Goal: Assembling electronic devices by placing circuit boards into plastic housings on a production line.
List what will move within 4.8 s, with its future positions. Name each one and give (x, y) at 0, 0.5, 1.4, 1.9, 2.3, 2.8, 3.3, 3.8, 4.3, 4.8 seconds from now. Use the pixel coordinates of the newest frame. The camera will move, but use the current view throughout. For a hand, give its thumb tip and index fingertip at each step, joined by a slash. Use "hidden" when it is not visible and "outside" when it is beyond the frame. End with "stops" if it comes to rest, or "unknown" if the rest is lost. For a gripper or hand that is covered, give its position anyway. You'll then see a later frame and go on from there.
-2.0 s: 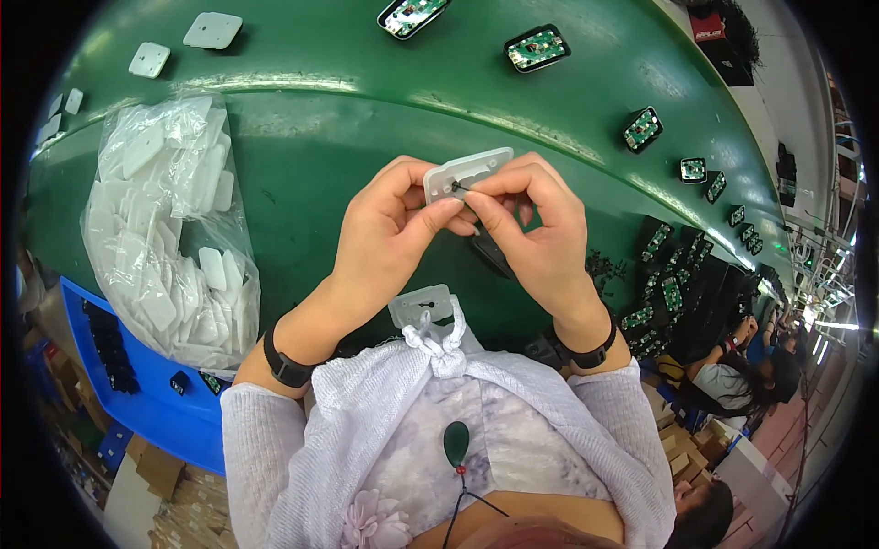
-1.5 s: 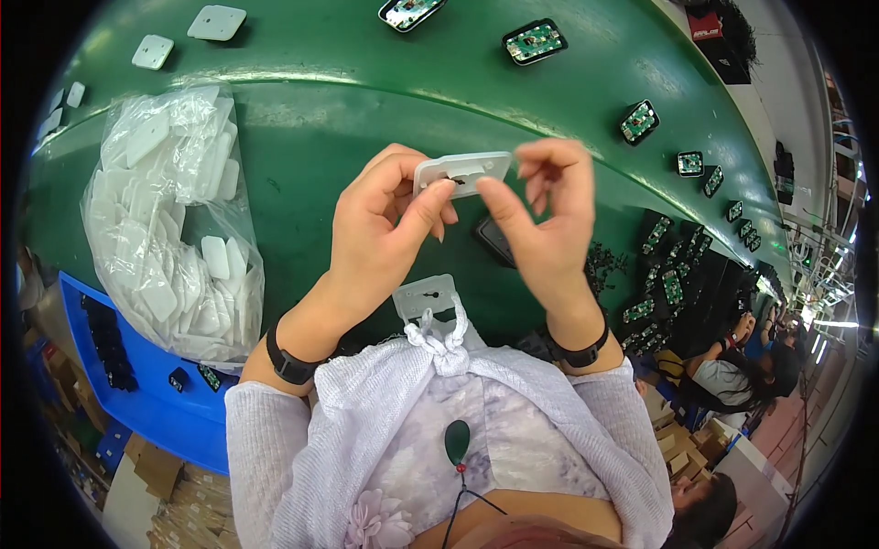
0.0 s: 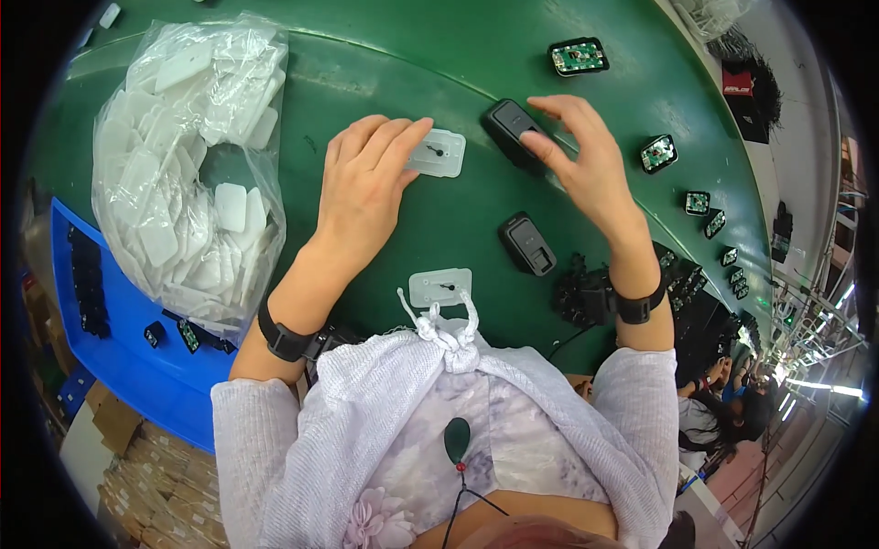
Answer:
white plastic cover: (434, 152) (438, 146) (447, 133) (480, 141) (459, 35) (428, 7) outside stops
white plastic cover: hidden hidden hidden hidden hidden hidden (208, 164) (438, 195) (505, 203) (512, 188)
black housing with circuit board: (516, 132) (425, 155) (429, 115) (438, 132) (435, 71) (434, 33) (430, 32) (430, 32) (430, 32) hidden
small black plastic pin: hidden hidden hidden hidden hidden hidden hidden hidden (574, 221) (505, 193)
left hand: (403, 170)/(426, 121) (375, 172)/(407, 123) (424, 154)/(417, 138) (437, 184)/(434, 164) (207, 227)/(215, 187) (214, 223)/(218, 179) (202, 190)/(217, 160) (417, 210)/(442, 171) (482, 213)/(499, 199) (497, 202)/(514, 175)
right hand: (529, 141)/(536, 100) (461, 173)/(437, 132) (470, 147)/(459, 96) (466, 157)/(467, 96) (451, 27)/outside outside (623, 235)/(627, 222) (599, 266)/(600, 258) (586, 234)/(591, 227) (524, 209)/(528, 200)

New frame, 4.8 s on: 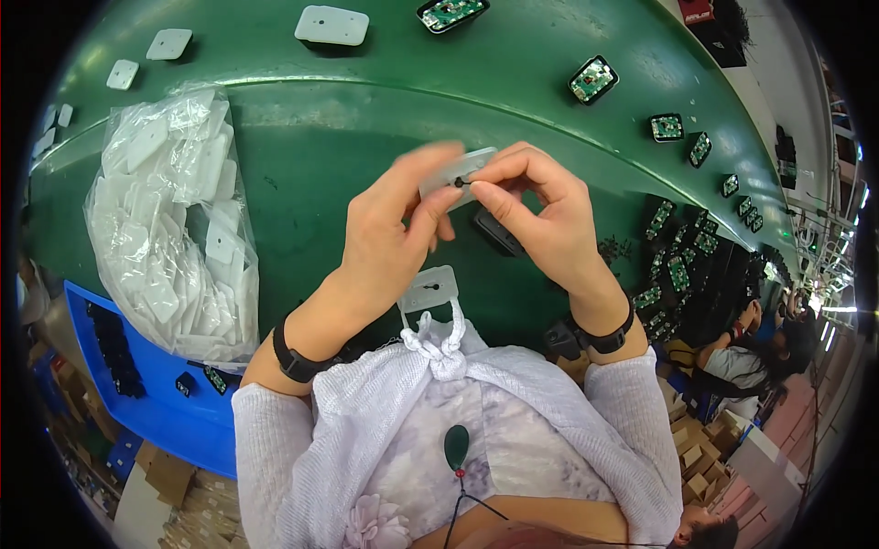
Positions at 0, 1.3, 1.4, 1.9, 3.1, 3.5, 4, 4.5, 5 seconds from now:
white plastic cover: (459, 176) (449, 183) (450, 182) (459, 201) (434, 145) (445, 150) (448, 149) (452, 148) (456, 147)
black housing with circuit board: (452, 11) (452, 11) (452, 11) (452, 11) (509, 150) (521, 172) (433, 156) (450, 152) (432, 129)
small black plastic pin: (461, 181) hidden hidden hidden (440, 141) (450, 148) hidden hidden hidden
left hand: (449, 193)/(458, 162) (438, 202)/(433, 194) (438, 202)/(433, 195) (439, 208)/(438, 210) (400, 179)/(397, 121) (418, 169)/(440, 122) (381, 168)/(425, 128) (406, 176)/(430, 131) (424, 162)/(437, 146)
right hand: (477, 193)/(480, 183) (443, 198)/(459, 192) (443, 196)/(458, 190) (461, 208)/(475, 186) (511, 144)/(513, 110) (529, 193)/(528, 144) (447, 175)/(449, 132) (448, 170)/(451, 131) (455, 152)/(448, 98)

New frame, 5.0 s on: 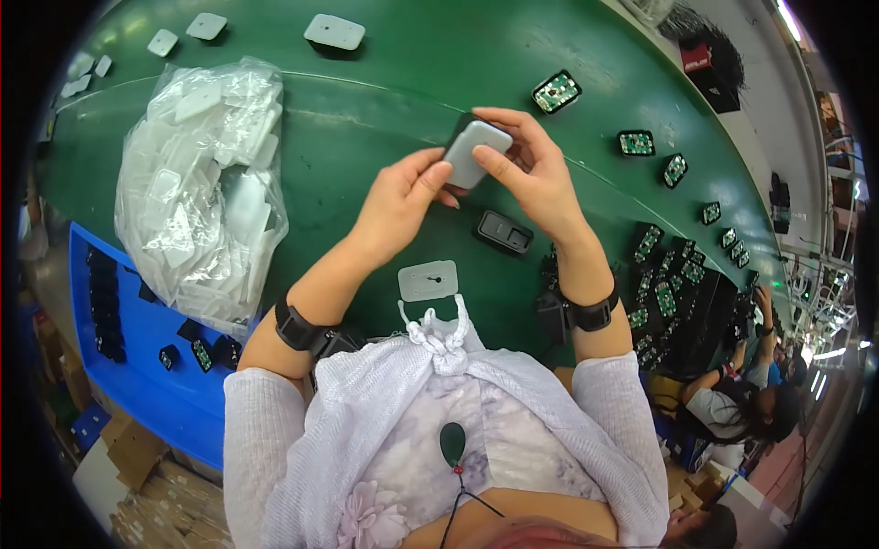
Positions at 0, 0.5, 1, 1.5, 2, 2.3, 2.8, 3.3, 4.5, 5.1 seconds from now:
white plastic cover: (475, 154) (486, 95) (459, 49) (491, 48) stops
white plastic cover: hidden hidden hidden hidden (491, 145) (511, 174) (493, 158) (571, 183) (578, 207) (570, 204)
black housing with circuit board: (460, 130) (473, 65) hidden hidden hidden hidden hidden hidden hidden hidden
left hand: (447, 161)/(458, 155) (342, 161)/(337, 140) (229, 223)/(229, 193) (200, 147)/(193, 126) (482, 137)/(488, 128) (509, 162)/(515, 159) (498, 147)/(498, 136) (547, 183)/(549, 171) (559, 219)/(561, 208) (555, 215)/(555, 208)
right hand: (475, 154)/(474, 113) (487, 91)/(482, 55) (447, 49)/(443, 28) (589, 210)/(601, 192) (554, 283)/(577, 275) (572, 268)/(579, 271) (586, 237)/(587, 250) (584, 201)/(574, 206) (580, 222)/(593, 224) (570, 218)/(590, 219)

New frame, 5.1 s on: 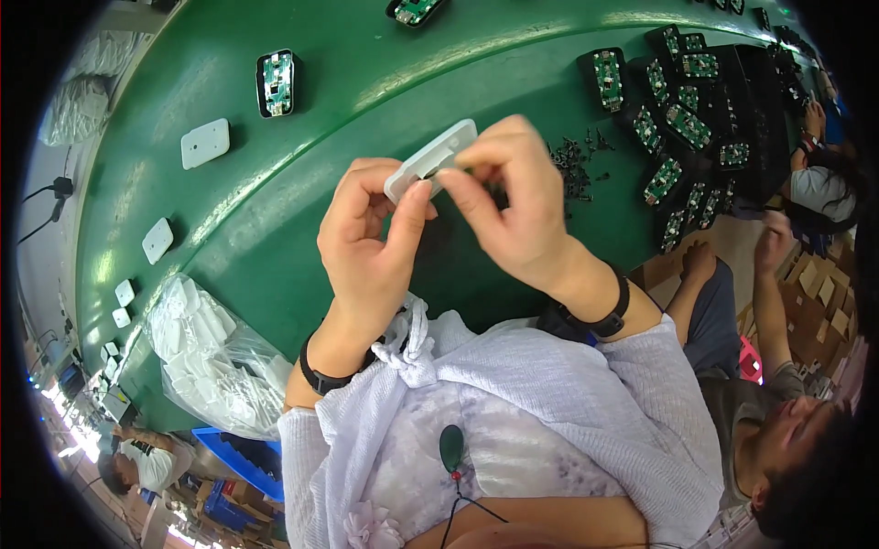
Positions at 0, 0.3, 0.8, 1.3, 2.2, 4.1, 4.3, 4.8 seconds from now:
white plastic cover: (430, 161) (443, 184) (317, 202) (296, 199) hidden (272, 237) (286, 235) (251, 93)
black housing with circuit board: (276, 84) (276, 84) (276, 84) (254, 76) (358, 165) hidden hidden (244, 66)
left hand: (425, 190)/(416, 183) (428, 204)/(425, 196) (277, 192)/(284, 186) (322, 206)/(270, 174) (326, 205)/(321, 155) (278, 253)/(293, 245) (290, 248)/(303, 240) (229, 365)/(216, 358)
right hand: (447, 174)/(468, 155) (456, 193)/(472, 168) (255, 119)/(284, 52) (260, 91)/(265, 66) (393, 171)/(359, 140) (259, 227)/(244, 195) (274, 230)/(259, 191) (250, 86)/(234, 78)

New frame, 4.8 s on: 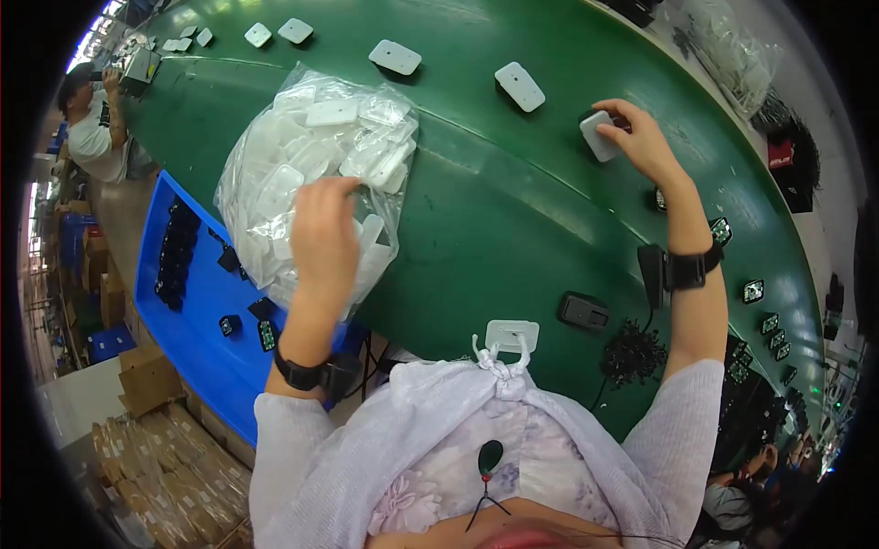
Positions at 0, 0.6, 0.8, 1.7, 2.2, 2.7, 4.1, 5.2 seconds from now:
white plastic cover: (602, 136) (620, 134) stops
white plastic cover: hidden hidden hidden hidden (369, 149) (616, 268) (619, 246) (613, 265)
small black plastic pin: hidden hidden hidden hidden (646, 305) hidden (610, 249) hidden
left hand: (352, 203)/(358, 186) (332, 160)/(343, 131) (316, 147)/(320, 126) (300, 177)/(310, 148) (365, 146)/(377, 116) (612, 264)/(627, 260) (603, 248)/(605, 241) (601, 260)/(604, 256)
right hand: (598, 128)/(594, 107) (667, 170)/(670, 147) (679, 303)/(689, 290) (664, 325)/(669, 325) (654, 313)/(658, 296) (630, 274)/(638, 254) (615, 261)/(620, 263) (612, 271)/(621, 265)

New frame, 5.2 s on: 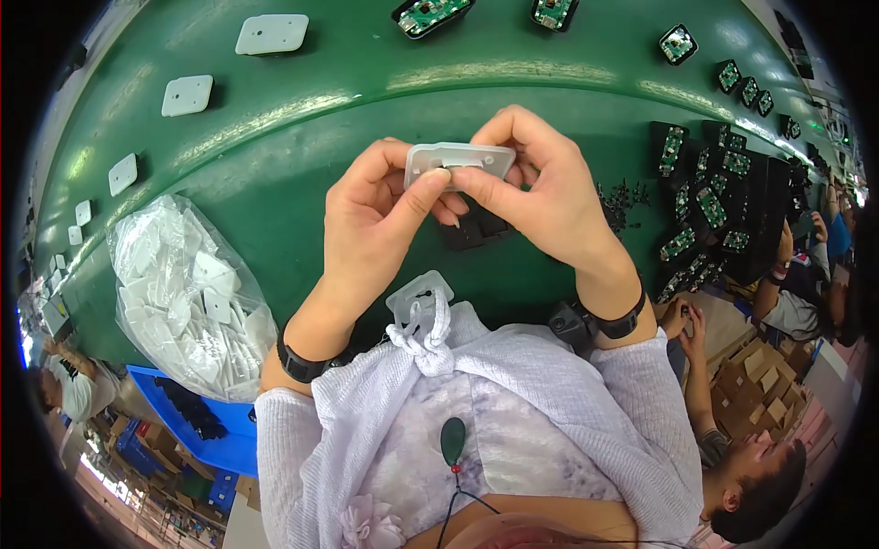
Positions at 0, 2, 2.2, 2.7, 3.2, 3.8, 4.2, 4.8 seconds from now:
white plastic cover: (460, 163) hidden hidden (444, 134) (405, 32) outside (351, 3) (351, 3)
white plastic cover: hidden hidden hidden hidden hidden hidden (140, 320) (419, 173)
black housing with circuit board: (431, 12) (413, 138) (421, 137) (436, 104) (366, 13) (371, 20) hidden hidden
left hand: (435, 173)/(439, 161) (378, 175)/(409, 125) (394, 176)/(413, 122) (434, 158)/(434, 136) (363, 194)/(319, 161) (207, 288)/(203, 264) (161, 326)/(153, 311) (390, 174)/(403, 146)
right hand: (460, 176)/(474, 153) (457, 164)/(426, 132) (462, 156)/(429, 123) (444, 142)/(434, 87) (402, 21)/outside outside (610, 110)/(611, 100) (590, 165)/(588, 151)

